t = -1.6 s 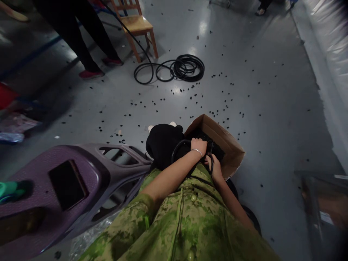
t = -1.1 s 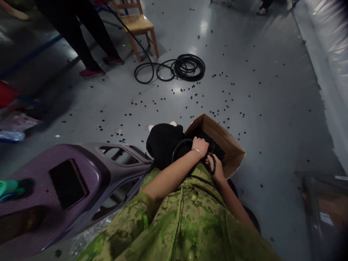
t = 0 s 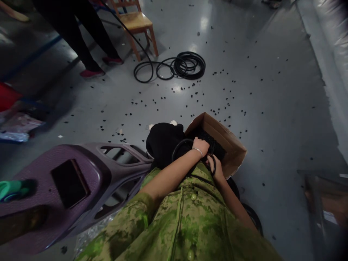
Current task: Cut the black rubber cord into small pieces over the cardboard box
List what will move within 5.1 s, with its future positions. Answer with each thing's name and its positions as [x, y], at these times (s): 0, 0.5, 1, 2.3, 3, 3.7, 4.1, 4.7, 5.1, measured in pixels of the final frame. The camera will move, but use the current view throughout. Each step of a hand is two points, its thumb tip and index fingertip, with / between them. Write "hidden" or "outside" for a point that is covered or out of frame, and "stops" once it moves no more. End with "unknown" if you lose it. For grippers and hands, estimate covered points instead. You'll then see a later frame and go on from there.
black scissors: [213, 157] [211, 158] [212, 159] [215, 151] [214, 162] [207, 148] [220, 142] [214, 156] [214, 156]
left hand: [207, 148]/[206, 149] [205, 148]/[205, 148] [205, 148]/[204, 147] [217, 138]/[215, 143] [204, 133]/[204, 129] [203, 133]/[206, 130] [209, 145]/[208, 144] [208, 142]/[209, 140] [208, 143]/[208, 141]
right hand: [208, 155]/[205, 157] [206, 157]/[205, 158] [207, 157]/[206, 159] [215, 151]/[211, 149] [212, 158]/[209, 159] [201, 147]/[203, 147] [212, 144]/[215, 144] [210, 156]/[209, 155] [210, 155]/[209, 154]

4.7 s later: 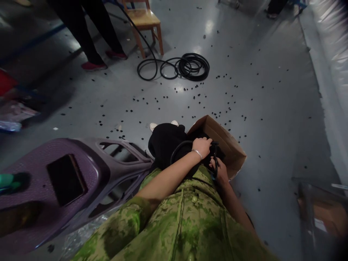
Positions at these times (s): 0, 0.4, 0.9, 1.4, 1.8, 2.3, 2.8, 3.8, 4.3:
black scissors: [215, 159] [215, 159] [215, 158] [216, 159] [214, 160] [213, 161] [213, 163] [217, 172] [218, 171]
left hand: [211, 145]/[211, 143] [210, 146]/[210, 144] [210, 146]/[210, 145] [210, 146]/[209, 146] [209, 147]/[209, 146] [207, 149]/[206, 149] [207, 148]/[206, 146] [213, 152]/[211, 152] [210, 151]/[208, 150]
right hand: [211, 159]/[210, 157] [211, 158]/[210, 157] [212, 157]/[210, 158] [211, 159]/[211, 167] [211, 159]/[209, 166] [209, 160]/[208, 168] [211, 162]/[208, 169] [211, 174]/[209, 173] [213, 173]/[211, 172]

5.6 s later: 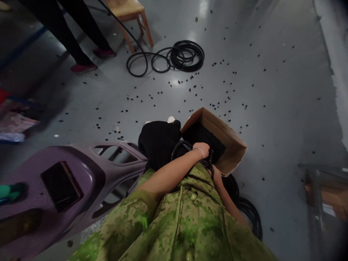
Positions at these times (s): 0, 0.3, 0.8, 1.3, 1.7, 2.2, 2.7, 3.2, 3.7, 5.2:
black scissors: [210, 163] [210, 163] [208, 162] [206, 155] [206, 157] [202, 157] [207, 159] stops
black rubber cord: [182, 143] [182, 143] [181, 143] [180, 135] [180, 137] [179, 140] stops
left hand: [207, 153]/[207, 153] [207, 153]/[205, 153] [204, 152]/[203, 151] [202, 141]/[201, 142] [200, 146]/[200, 146] [196, 148]/[197, 147] [198, 143]/[198, 143] [201, 144]/[201, 143] stops
right hand: [207, 167]/[206, 168] [206, 167]/[205, 169] [204, 165]/[205, 168] [203, 158]/[202, 161] [201, 158]/[201, 164] [200, 159]/[200, 163] [201, 160]/[200, 164] [202, 160]/[201, 162] [202, 159]/[201, 162] [200, 157]/[201, 164]

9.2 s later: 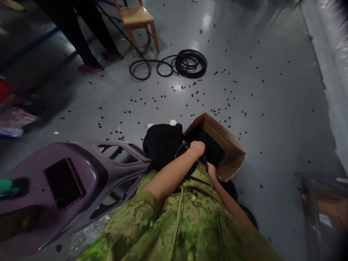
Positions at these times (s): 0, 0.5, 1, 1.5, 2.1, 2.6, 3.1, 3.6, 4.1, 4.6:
left hand: [201, 150]/[201, 149] [202, 149]/[203, 150] [202, 146]/[202, 146] [202, 147]/[202, 146] [203, 148]/[203, 147] [203, 145]/[203, 142] [200, 146]/[200, 144] [204, 149]/[205, 145] [204, 149]/[203, 148] [200, 150]/[201, 150]

